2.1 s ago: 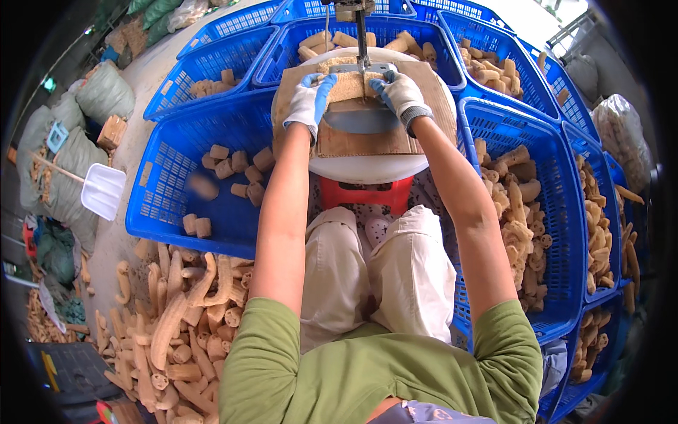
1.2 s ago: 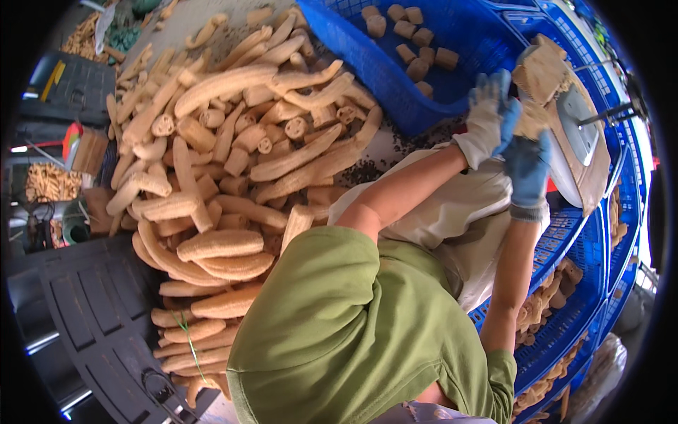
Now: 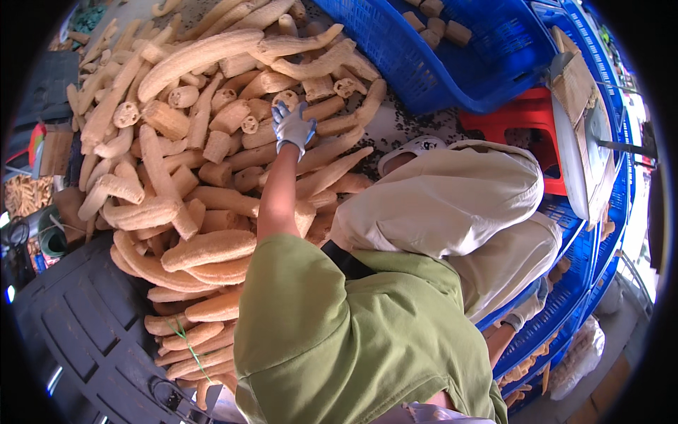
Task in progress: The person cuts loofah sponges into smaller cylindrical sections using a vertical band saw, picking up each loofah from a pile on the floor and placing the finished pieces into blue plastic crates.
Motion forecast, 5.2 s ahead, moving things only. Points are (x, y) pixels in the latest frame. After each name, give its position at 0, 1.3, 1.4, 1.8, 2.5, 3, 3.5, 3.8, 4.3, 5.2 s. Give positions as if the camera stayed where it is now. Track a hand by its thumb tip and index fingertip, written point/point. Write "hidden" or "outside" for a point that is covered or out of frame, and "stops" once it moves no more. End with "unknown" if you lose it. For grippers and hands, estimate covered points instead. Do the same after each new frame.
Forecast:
short loofah section: (285, 103) (420, 43) (449, 29) (456, 76) (456, 76) (456, 76) (456, 76) (456, 76) hidden hidden
thick loofah section: hidden (329, 106) (329, 106) (329, 106) (330, 98) (350, 99) (444, 33) (450, 32) (450, 32) hidden
small loofah cylinder: (215, 174) (215, 174) (215, 174) (215, 174) (215, 174) (215, 174) (215, 174) (215, 174) (291, 112) (483, 25)
left hand: (313, 119)/(302, 103) (402, 91)/(396, 38) (441, 81)/(440, 32) (395, 88)/(374, 65) (335, 100)/(318, 100) (326, 99)/(358, 96) (432, 40)/(430, 27) (342, 57)/(313, 46) (229, 153)/(203, 147) (487, 56)/(442, 27)
right hand: (537, 281)/(540, 276) (554, 230)/(560, 221) (554, 230)/(561, 220) (555, 241)/(560, 231) (563, 258)/(567, 250) (555, 231)/(563, 221) (556, 231)/(563, 223) (559, 229)/(566, 221) (563, 239)/(569, 230) (563, 231)/(568, 224)

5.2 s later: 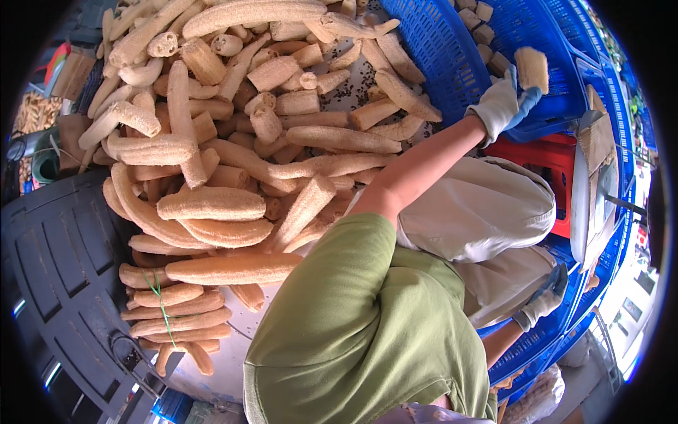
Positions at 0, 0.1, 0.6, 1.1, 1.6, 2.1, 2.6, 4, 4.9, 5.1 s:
small loofah cylinder: (532, 70) (519, 87) (515, 102) (515, 102) hidden hidden hidden hidden hidden hidden
wide rough-ended loofah chunk: (267, 125) (267, 125) (264, 119) (414, 96) (591, 220) (608, 240) (614, 214) (616, 202) (615, 193) (616, 195)
left hand: (536, 96)/(503, 59) (521, 106)/(487, 56) (272, 121)/(251, 120) (392, 103)/(392, 69) (599, 157)/(598, 146) (600, 214)/(615, 198) (608, 197)/(615, 179) (609, 182)/(614, 169) (615, 170)/(611, 159) (617, 172)/(614, 163)
right hand: (556, 270)/(562, 265) (554, 273)/(560, 268) (554, 273)/(561, 268) (555, 265)/(566, 258) (582, 228)/(593, 214) (590, 241)/(595, 237) (601, 212)/(603, 211) (606, 203)/(603, 204) (607, 195)/(604, 194) (607, 200)/(604, 200)

